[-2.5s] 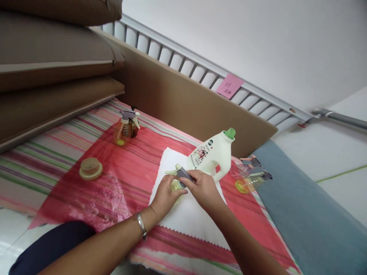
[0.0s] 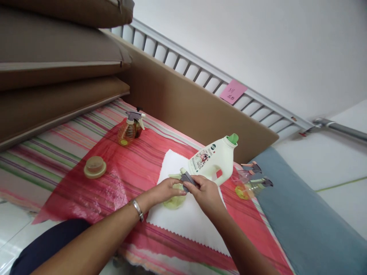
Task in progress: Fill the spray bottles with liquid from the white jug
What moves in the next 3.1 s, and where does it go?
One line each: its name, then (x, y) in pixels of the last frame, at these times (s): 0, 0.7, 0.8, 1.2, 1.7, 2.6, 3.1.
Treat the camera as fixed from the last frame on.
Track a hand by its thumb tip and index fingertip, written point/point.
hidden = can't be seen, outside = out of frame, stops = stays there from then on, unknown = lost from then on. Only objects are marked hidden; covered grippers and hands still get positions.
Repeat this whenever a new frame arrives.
left hand: (189, 197)/(192, 188) (188, 194)/(188, 185) (188, 195)/(190, 186) (188, 194)/(189, 185) (188, 194)/(189, 185) (185, 195)/(190, 188) (181, 177)/(183, 175)
right hand: (187, 182)/(185, 183) (187, 181)/(185, 183) (187, 180)/(186, 183) (187, 180)/(186, 183) (186, 181)/(186, 183) (185, 184)/(183, 184) (184, 200)/(191, 188)

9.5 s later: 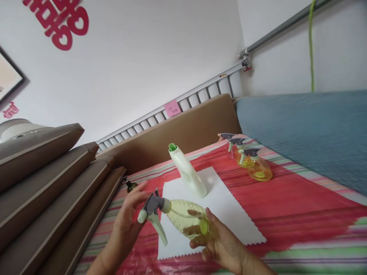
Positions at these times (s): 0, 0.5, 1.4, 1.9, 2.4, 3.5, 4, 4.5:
ribbed yellow spray bottle: (188, 218) (182, 222) (182, 231) (196, 200) (190, 210) (178, 230) (181, 229) (184, 229)
grey and pale green spray head with tube: (153, 206) (141, 211) (135, 215) (92, 215) (164, 202) (160, 207) stops
white jug with green spout: (188, 171) (188, 171) (188, 171) (188, 171) (188, 171) (181, 174) (219, 216) (225, 231)
left hand: (148, 214)/(145, 196) (158, 209)/(157, 204) (150, 209)/(152, 205) (113, 200)/(113, 202) (166, 200)/(161, 199) (184, 238)/(173, 220) (188, 237)/(175, 219) (191, 238)/(177, 219)
right hand: (205, 207)/(189, 212) (196, 230)/(191, 210) (197, 215)/(185, 218) (210, 200)/(203, 198) (203, 216)/(195, 201) (182, 171)/(185, 171) (200, 189)/(204, 175) (217, 221)/(209, 200)

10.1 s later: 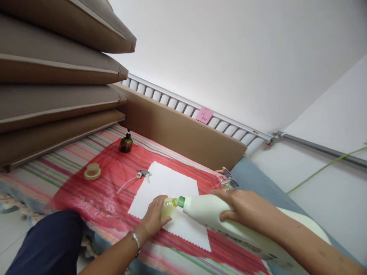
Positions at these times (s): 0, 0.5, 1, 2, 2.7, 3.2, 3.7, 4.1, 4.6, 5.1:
ribbed yellow spray bottle: (167, 208) (165, 205) (159, 191) (161, 194) stops
grey and pale green spray head with tube: (143, 174) (143, 174) (143, 174) hidden (179, 142) (177, 162) (167, 178) (164, 179) stops
white jug with green spout: hidden (229, 232) (207, 192) (198, 187) stops
left hand: (169, 218)/(169, 198) (167, 215)/(165, 194) (162, 197)/(159, 182) unknown

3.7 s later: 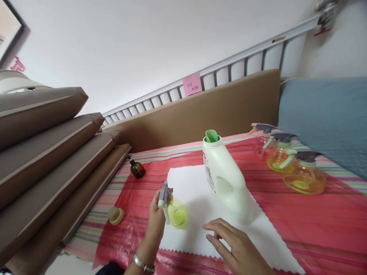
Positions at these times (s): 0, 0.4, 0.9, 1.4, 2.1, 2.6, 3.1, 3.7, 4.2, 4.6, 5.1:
ribbed yellow spray bottle: (178, 214) (178, 214) (178, 214) (178, 214) (178, 214) (178, 214) (178, 214) (177, 213) (176, 209) (182, 214) (196, 226)
grey and pale green spray head with tube: (165, 196) (162, 198) (161, 201) (164, 199) (162, 199) (158, 200) (160, 200) (160, 200) (156, 193) (152, 197) (142, 208)
right hand: (211, 235)/(203, 232) (209, 236)/(203, 233) (208, 236)/(201, 233) (208, 235)/(201, 233) (208, 236)/(201, 232) (207, 236)/(200, 232) (206, 235)/(200, 231) (206, 237)/(200, 234) (205, 240)/(199, 236) (199, 241)/(198, 213) (213, 253)/(207, 208)

